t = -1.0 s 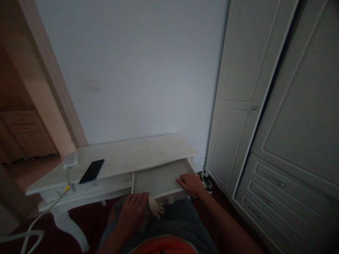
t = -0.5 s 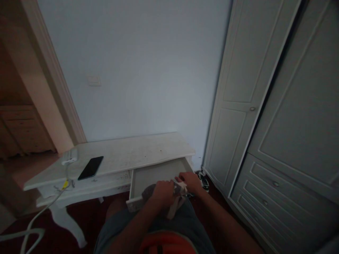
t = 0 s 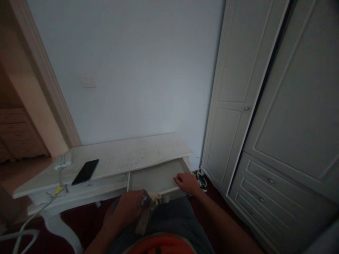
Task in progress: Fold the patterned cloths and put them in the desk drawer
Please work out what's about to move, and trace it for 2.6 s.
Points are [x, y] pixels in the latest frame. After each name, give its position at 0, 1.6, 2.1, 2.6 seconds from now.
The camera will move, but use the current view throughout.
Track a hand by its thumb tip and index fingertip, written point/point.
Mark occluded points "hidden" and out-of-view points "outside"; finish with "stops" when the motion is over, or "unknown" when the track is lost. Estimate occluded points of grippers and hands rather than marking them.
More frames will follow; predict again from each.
brown and cream patterned cloth: [147, 207] [160, 201] [150, 181] hidden
left hand: [147, 202]/[145, 198] [166, 204]/[160, 193] [153, 171]/[151, 172] unknown

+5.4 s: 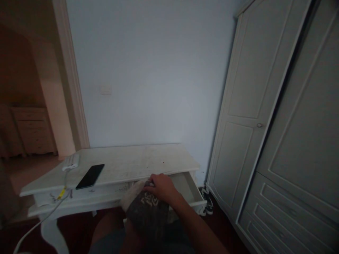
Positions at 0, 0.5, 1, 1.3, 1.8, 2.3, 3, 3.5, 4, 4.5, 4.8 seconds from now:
brown and cream patterned cloth: [145, 207] [145, 210] [163, 210] [193, 178] [184, 209] [186, 208] [227, 200] [202, 213] [190, 200] [175, 207] [199, 202]
white desk drawer: [179, 190] [179, 190] [179, 190] [179, 190] [179, 190] [179, 190] [179, 190] [179, 190] [167, 190] [164, 189] [163, 190]
right hand: [141, 190]/[149, 185] [159, 200]/[164, 188] [178, 194]/[176, 191] [197, 192]/[193, 180] [190, 231]/[186, 215] [195, 204]/[203, 201] [209, 205]/[215, 198] [190, 225]/[190, 220] [178, 217]/[178, 207] [157, 224]/[159, 215] [183, 200]/[183, 194]

